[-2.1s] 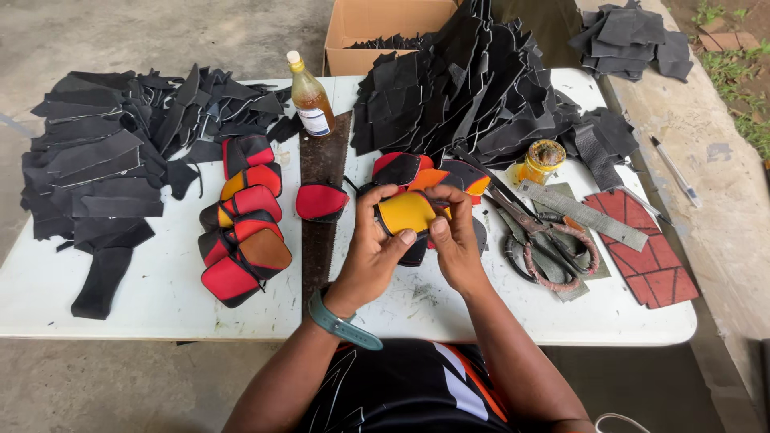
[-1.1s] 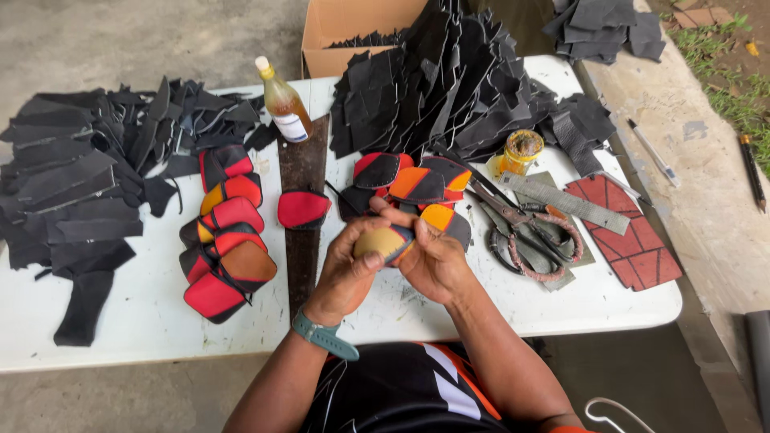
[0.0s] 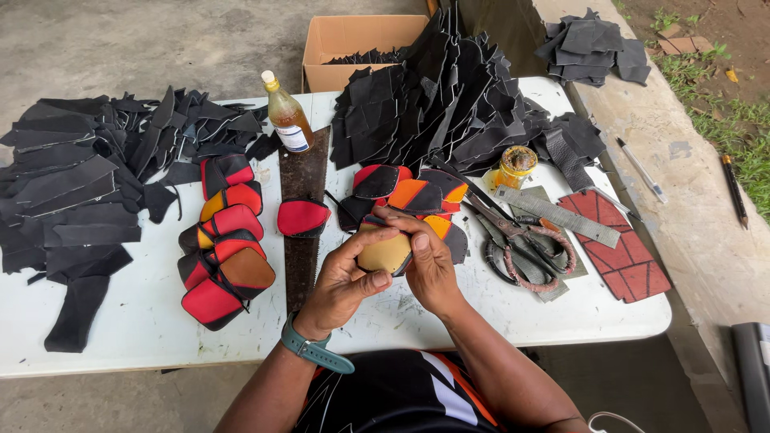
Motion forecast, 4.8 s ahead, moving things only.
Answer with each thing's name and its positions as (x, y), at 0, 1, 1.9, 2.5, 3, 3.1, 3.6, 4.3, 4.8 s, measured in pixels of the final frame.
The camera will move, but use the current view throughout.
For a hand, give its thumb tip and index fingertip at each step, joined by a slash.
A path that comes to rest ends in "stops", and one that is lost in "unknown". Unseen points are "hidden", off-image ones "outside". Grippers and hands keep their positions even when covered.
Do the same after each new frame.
yellow and black leather pouch: (385, 253) (374, 245) (376, 230) (373, 234) (383, 229) (384, 225) (380, 230) (372, 239) (369, 250)
left hand: (386, 277)/(394, 236) (383, 265)/(386, 228) (379, 240)/(387, 209) (386, 244)/(375, 222) (352, 231)/(362, 208) (370, 239)/(367, 208) (373, 249)/(357, 229) (346, 240)/(348, 218) (362, 248)/(359, 225)
right hand: (421, 237)/(388, 223) (411, 236)/(373, 215) (398, 228)/(378, 206) (401, 237)/(383, 202) (420, 223)/(389, 203) (420, 224)/(389, 202) (415, 222)/(383, 206) (368, 275)/(384, 207) (410, 243)/(379, 217)

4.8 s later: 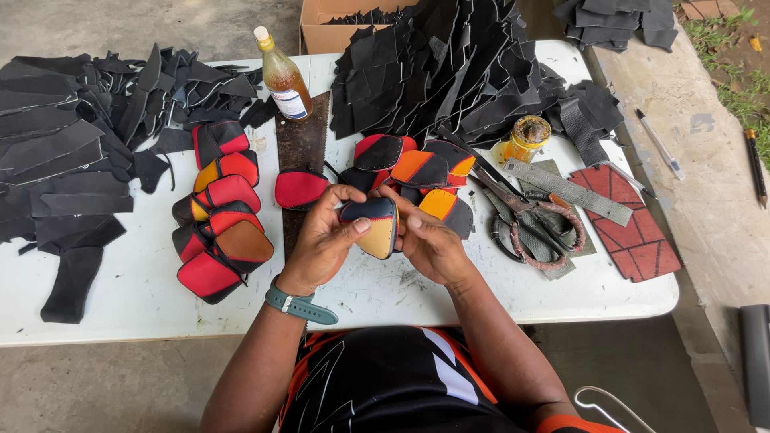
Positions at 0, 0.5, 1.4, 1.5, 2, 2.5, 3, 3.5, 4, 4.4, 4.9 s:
yellow and black leather pouch: (372, 226) (371, 230) (283, 165) (247, 146) (269, 145) stops
crimson leather pouch with black edge: (300, 189) (300, 189) (300, 189) (300, 189) (302, 190) (303, 202) (316, 220) (269, 218) (290, 214) stops
orange-red and black leather pouch: hidden hidden hidden hidden hidden (316, 198) (352, 212) (427, 148) (373, 200) (361, 225) (356, 215)
left hand: (363, 224)/(361, 200) (373, 227)/(368, 205) (294, 183)/(260, 144) (276, 165)/(217, 121) (325, 213)/(291, 168) (328, 227)/(296, 174) (346, 242)/(323, 187) (292, 240)/(280, 178) (356, 202)/(351, 173) (362, 217)/(352, 201) (362, 210)/(345, 205)
right hand: (415, 220)/(382, 192) (378, 242)/(377, 194) (339, 202)/(341, 171) (339, 198)/(336, 176) (348, 198)/(330, 182) (362, 170)/(342, 163) (363, 226)/(348, 169) (415, 148)/(429, 125) (391, 194)/(385, 168) (391, 221)/(391, 211) (383, 238)/(393, 204)

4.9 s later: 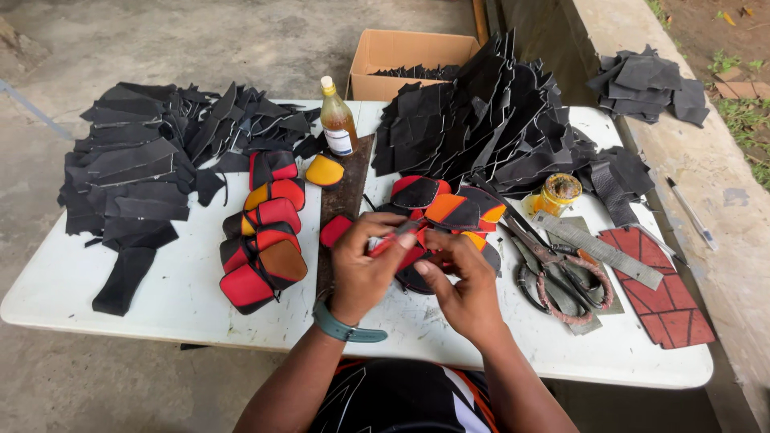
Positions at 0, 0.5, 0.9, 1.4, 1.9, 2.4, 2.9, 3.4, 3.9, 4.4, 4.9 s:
orange-red and black leather pouch: (398, 242) (407, 251) (435, 269) (425, 234) (418, 253) (411, 245) (404, 249) stops
left hand: (407, 238)/(391, 232) (419, 250)/(413, 223) (380, 267)/(405, 208) (421, 289)/(393, 196) (407, 301)/(402, 237) (395, 256)/(399, 225) (401, 263)/(406, 212) (403, 260)/(404, 214) (401, 258)/(398, 214) (400, 260)/(393, 222) (398, 253)/(394, 229)
right hand: (419, 266)/(432, 236) (414, 265)/(427, 242) (455, 274)/(460, 261) (440, 274)/(455, 244) (439, 297)/(438, 265) (431, 245)/(436, 241) (422, 265)/(429, 242) (419, 258)/(424, 240) (415, 257)/(426, 235) (412, 259)/(425, 233) (419, 248)/(425, 238)

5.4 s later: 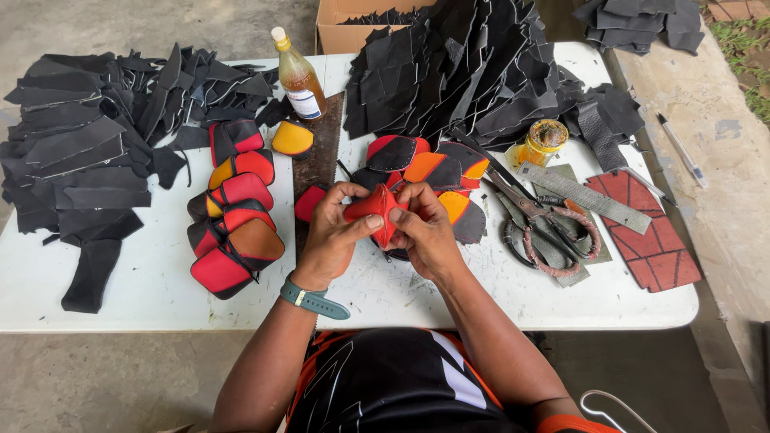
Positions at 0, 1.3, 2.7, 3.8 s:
orange-red and black leather pouch: (375, 213) (375, 244) (355, 214) (359, 218)
left hand: (376, 220)/(369, 195) (368, 244)/(373, 212) (347, 204)/(344, 188) (366, 237)/(359, 209)
right hand: (396, 210)/(404, 204) (395, 247)/(398, 224) (381, 226)/(384, 201) (368, 237)/(378, 209)

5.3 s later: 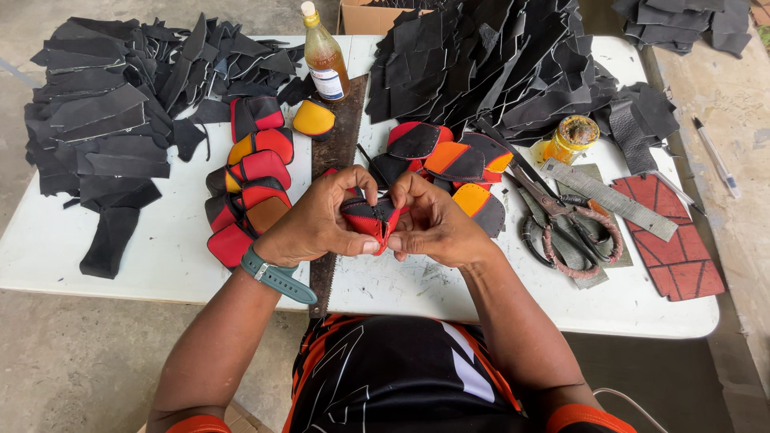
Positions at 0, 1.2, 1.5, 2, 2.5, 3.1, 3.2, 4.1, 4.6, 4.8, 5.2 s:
orange-red and black leather pouch: (373, 220) (378, 223) (375, 223) (377, 211) (375, 219) (373, 217) (371, 217) (389, 187) (390, 202) stops
left hand: (372, 248)/(371, 201) (380, 240)/(383, 194) (381, 238)/(379, 196) (375, 225)/(371, 194) (375, 239)/(372, 198) (371, 223)/(365, 195) (372, 226)/(366, 194) (358, 200)/(371, 172) (387, 231)/(386, 171) (389, 231)/(391, 172) (394, 209)/(394, 171)
right hand: (390, 245)/(399, 207) (399, 240)/(403, 213) (392, 233)/(400, 213) (385, 228)/(397, 214) (390, 241)/(399, 209) (389, 228)/(390, 196) (386, 228)/(388, 194) (407, 215)/(413, 169) (399, 232)/(406, 184) (400, 233)/(405, 188) (409, 219)/(404, 184)

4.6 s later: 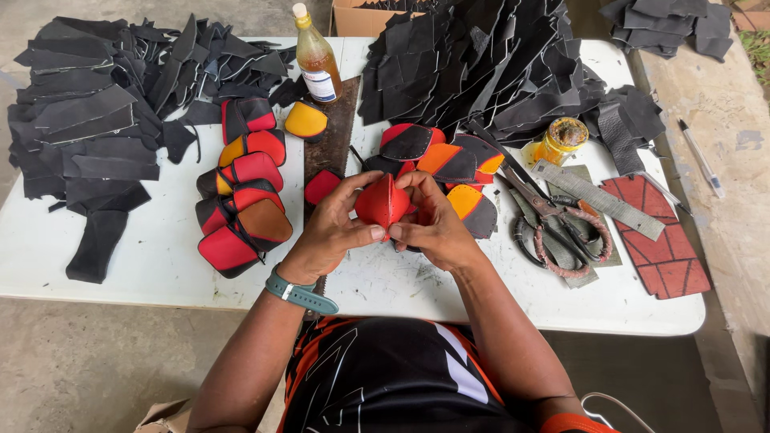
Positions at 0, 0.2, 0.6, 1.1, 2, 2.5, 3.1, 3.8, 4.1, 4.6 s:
orange-red and black leather pouch: (383, 203) (384, 209) (385, 208) (382, 210) (396, 223) (382, 249) (401, 230) (394, 252) (393, 229) (389, 235)
left hand: (380, 231)/(379, 173) (382, 232)/(384, 174) (387, 210)/(387, 172) (391, 209)/(387, 180) (375, 219)/(386, 207) (388, 258)/(385, 244) (399, 229)/(381, 226) (390, 266)/(367, 252) (391, 246)/(377, 224) (392, 251)/(386, 228)
right hand: (392, 233)/(399, 186) (393, 234)/(398, 189) (401, 220)/(396, 185) (404, 205)/(395, 186) (398, 250)/(412, 185) (398, 256)/(393, 225) (404, 230)/(411, 213) (408, 264)/(417, 226) (405, 243)/(407, 215) (403, 240)/(409, 217)

